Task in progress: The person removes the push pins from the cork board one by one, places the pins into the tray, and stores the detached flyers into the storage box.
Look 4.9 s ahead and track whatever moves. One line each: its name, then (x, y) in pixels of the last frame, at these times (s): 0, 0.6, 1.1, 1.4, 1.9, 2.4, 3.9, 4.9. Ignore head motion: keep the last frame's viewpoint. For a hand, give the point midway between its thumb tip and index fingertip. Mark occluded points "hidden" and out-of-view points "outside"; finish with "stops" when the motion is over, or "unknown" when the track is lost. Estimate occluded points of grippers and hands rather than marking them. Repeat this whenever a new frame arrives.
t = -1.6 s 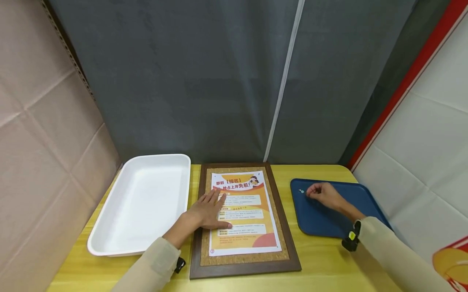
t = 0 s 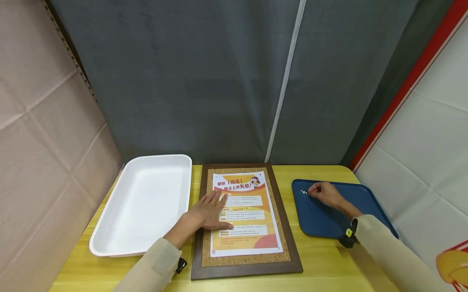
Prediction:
right hand: (310, 195) (309, 194) (299, 197) (293, 199) (277, 208) (261, 221) (218, 251) (214, 253)

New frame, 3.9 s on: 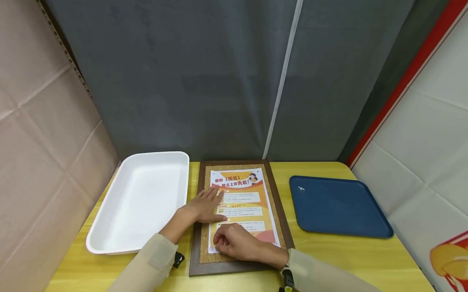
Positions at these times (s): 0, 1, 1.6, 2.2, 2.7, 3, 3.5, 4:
small clear push pin: (211, 248) (211, 248) (212, 248) (212, 249) (213, 250) (217, 251) (228, 244) (243, 235)
right hand: (216, 248) (212, 250) (213, 250) (214, 251) (215, 254) (219, 254) (229, 246) (243, 236)

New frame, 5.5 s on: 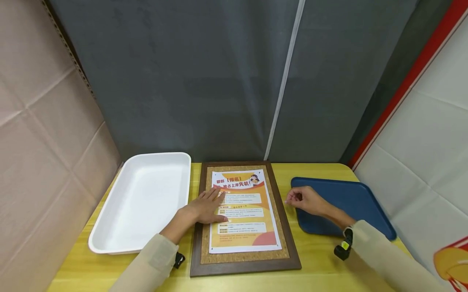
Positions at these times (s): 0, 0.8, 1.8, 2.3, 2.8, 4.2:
small clear push pin: (286, 203) (305, 195) (308, 192) stops
right hand: (289, 204) (308, 196) (311, 194) (311, 190) (299, 186) (266, 193)

